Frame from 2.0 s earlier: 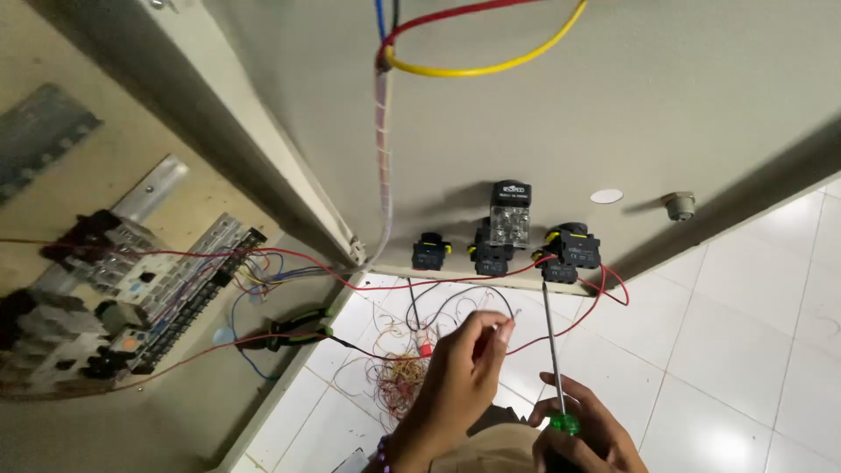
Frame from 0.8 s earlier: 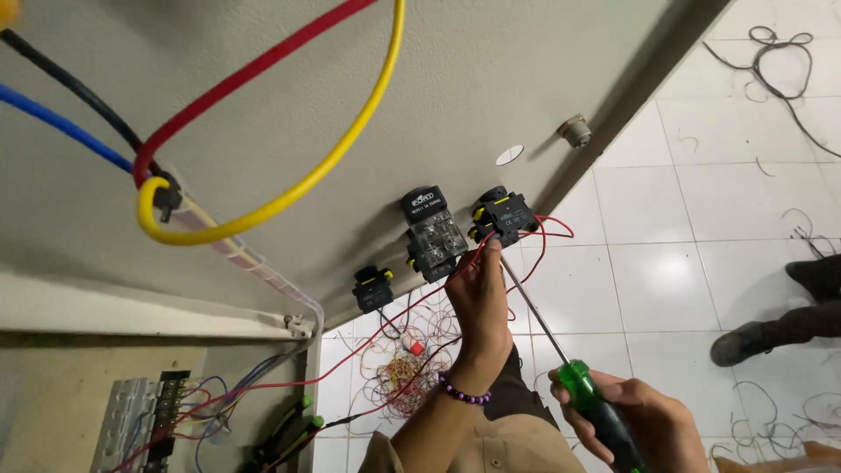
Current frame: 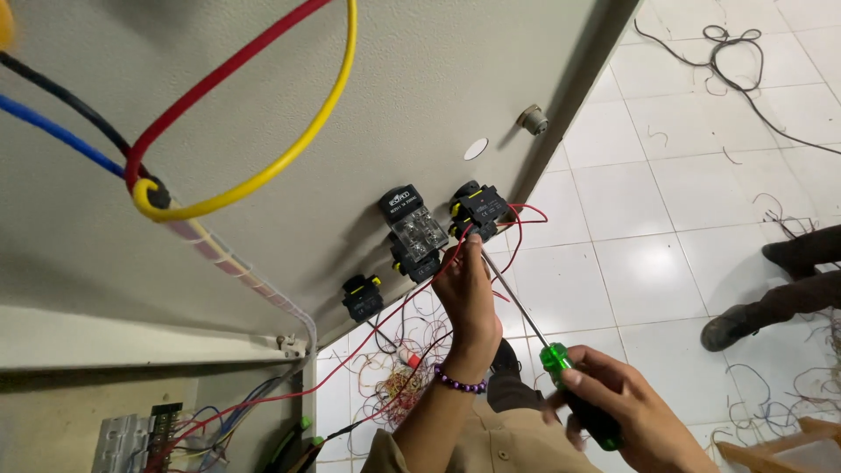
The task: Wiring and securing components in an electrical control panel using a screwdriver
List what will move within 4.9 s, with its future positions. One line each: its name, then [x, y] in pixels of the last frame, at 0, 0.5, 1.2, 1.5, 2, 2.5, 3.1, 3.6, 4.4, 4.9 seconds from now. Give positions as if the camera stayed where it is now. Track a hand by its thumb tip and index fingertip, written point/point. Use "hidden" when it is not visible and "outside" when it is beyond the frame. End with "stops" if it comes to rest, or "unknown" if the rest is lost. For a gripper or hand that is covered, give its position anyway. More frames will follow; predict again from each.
green-handled screwdriver: [547, 347] [561, 328] [549, 325] [551, 318] [549, 322] [555, 322] [554, 327] [554, 330] [559, 328] [552, 330]
thin red wire with black tape splice: [371, 417] [373, 410] [365, 399] [364, 399] [366, 401] [364, 407] stops
left hand: [476, 238]/[469, 277] [473, 232]/[469, 266] [471, 224]/[456, 255] stops
right hand: [561, 372]/[554, 377] [587, 358]/[572, 333] [604, 368]/[586, 364] [621, 389]/[635, 345] [585, 382]/[601, 367] [628, 378]/[616, 360] [635, 385]/[624, 363] [567, 391]/[593, 399] [615, 382]/[616, 368] [579, 387]/[620, 355]

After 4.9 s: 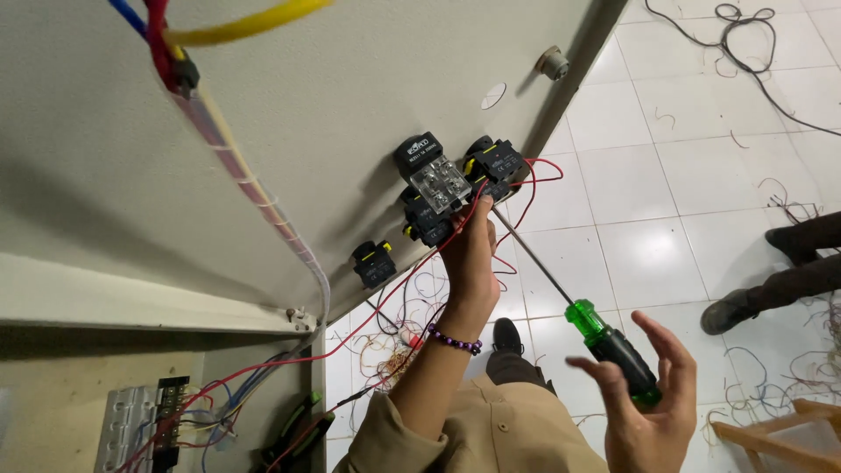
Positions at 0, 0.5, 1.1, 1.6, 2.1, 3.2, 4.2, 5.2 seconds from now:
green-handled screwdriver: [573, 304] [570, 303] [574, 303] [569, 304] [573, 304] [565, 292] [541, 289] [537, 292]
left hand: [489, 199]/[467, 231] [489, 198]/[465, 226] [487, 198]/[464, 230] [487, 199]/[466, 232] [488, 201]/[469, 234] [470, 253]/[487, 258] [464, 242]/[461, 229] [483, 243]/[469, 223]
right hand: [602, 360]/[644, 329] [606, 357]/[619, 337] [646, 356]/[629, 338] [585, 371]/[608, 357] [591, 358]/[614, 366] [527, 205]/[508, 219] [513, 203]/[515, 214] [514, 206]/[513, 215]

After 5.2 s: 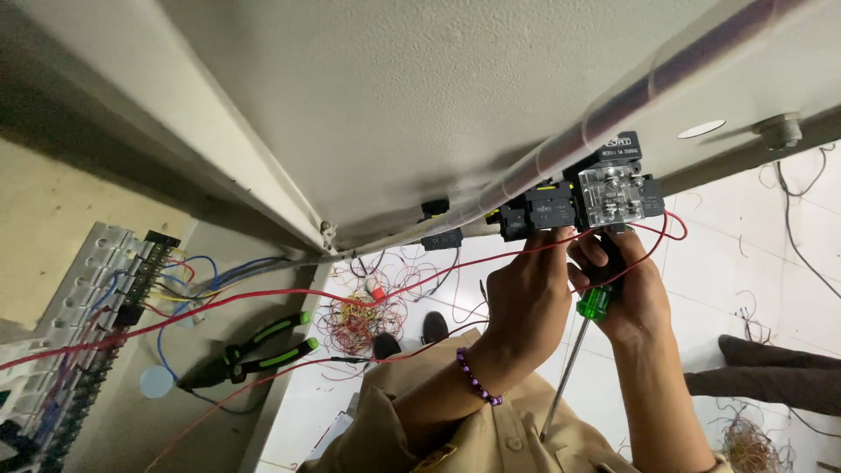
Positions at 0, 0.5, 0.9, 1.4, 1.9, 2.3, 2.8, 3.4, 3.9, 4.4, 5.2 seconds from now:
green-handled screwdriver: [586, 321] [589, 321] [593, 322] [596, 321] [605, 321] [623, 325] [680, 394] [658, 363] [637, 335] [649, 336] [632, 323]
thin red wire with black tape splice: [394, 359] [402, 356] [398, 355] [403, 361] [429, 356] [447, 350] [469, 338] [491, 333] [475, 327] [465, 314] [460, 309]
left hand: [572, 251]/[573, 225] [566, 255]/[575, 219] [561, 256]/[575, 220] [575, 236]/[573, 231] [581, 238]/[593, 229] [608, 227]/[611, 235] [610, 213]/[625, 228] [619, 217]/[630, 223] [613, 208]/[632, 220] [608, 194]/[621, 205] [607, 181]/[621, 192]
right hand: [607, 227]/[601, 235] [610, 224]/[603, 234] [615, 222]/[611, 238] [616, 221]/[613, 239] [628, 216]/[613, 238] [658, 234]/[632, 244] [759, 381]/[759, 385] [723, 421]/[704, 389] [698, 387]/[675, 363] [675, 408]/[704, 385] [691, 405]/[700, 395]

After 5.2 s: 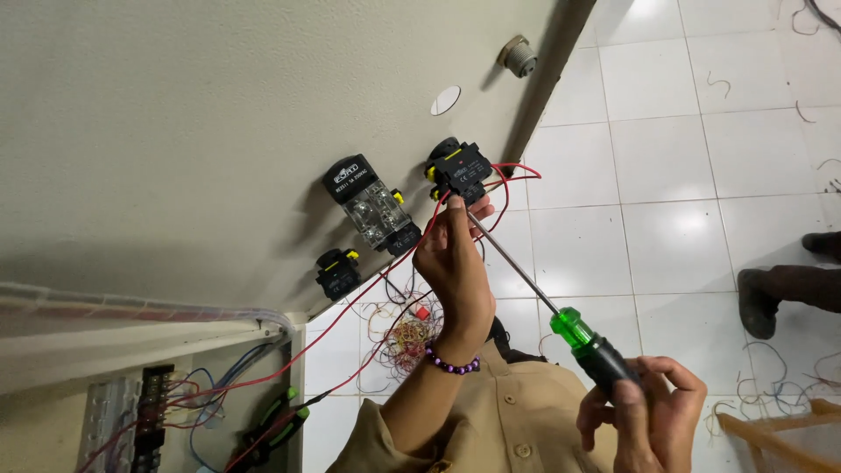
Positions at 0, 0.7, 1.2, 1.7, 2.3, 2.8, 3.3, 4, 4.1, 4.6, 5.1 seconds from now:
green-handled screwdriver: [557, 314] [548, 311] [540, 319] [538, 317] [545, 318] [547, 323] [549, 321] [541, 331] stops
right hand: [628, 386]/[646, 368] [591, 397]/[635, 373] [557, 389]/[592, 353] [553, 376]/[569, 341] [594, 335]/[549, 352] [589, 332]/[548, 354] [588, 328]/[545, 347] [569, 346]/[527, 359] [529, 377]/[547, 332] [573, 347]/[553, 370] [552, 382]/[565, 343]

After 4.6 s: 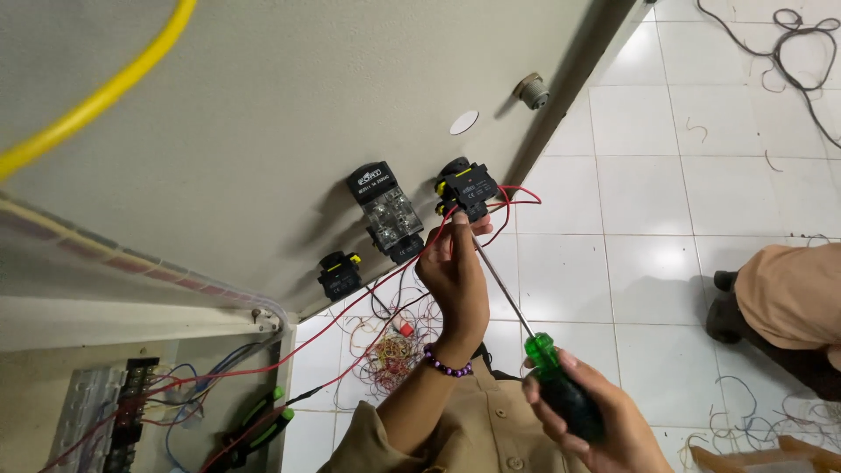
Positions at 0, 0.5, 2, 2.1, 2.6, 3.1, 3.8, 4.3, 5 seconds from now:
green-handled screwdriver: [532, 336] [528, 337] [535, 331] [538, 333] [531, 325] [534, 322] [529, 334] [551, 331] [542, 333]
left hand: [462, 218]/[479, 217] [464, 216]/[481, 215] [460, 215]/[481, 221] [464, 217]/[481, 217] [455, 211]/[475, 212] [455, 209]/[477, 217] [461, 215]/[479, 221] [466, 221]/[486, 234] [461, 220]/[480, 228]
right hand: [559, 354]/[539, 376] [538, 388]/[550, 352] [525, 373]/[551, 333] [531, 373]/[558, 340] [550, 352]/[545, 344] [569, 330]/[524, 355] [517, 375]/[529, 324] [593, 352]/[544, 359] [543, 373]/[561, 354]

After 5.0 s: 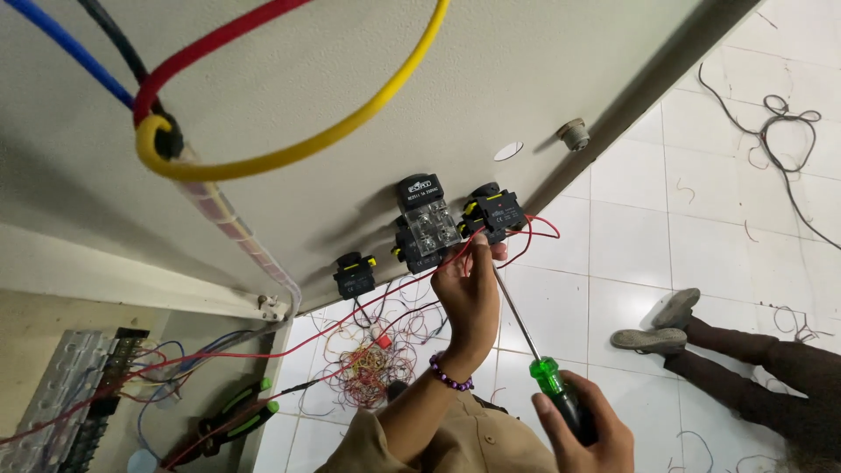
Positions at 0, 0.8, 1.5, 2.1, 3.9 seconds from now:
green-handled screwdriver: [539, 360] [534, 364] [544, 365] [536, 368] [592, 390]
left hand: [482, 239]/[498, 250] [481, 241]/[501, 255] [483, 243]/[502, 262] [485, 246]/[500, 259] [491, 268]/[497, 266]
right hand: [536, 399]/[554, 383] [558, 388]/[518, 389] [584, 388]/[529, 390] [540, 398]/[526, 393] [584, 429]/[599, 406]

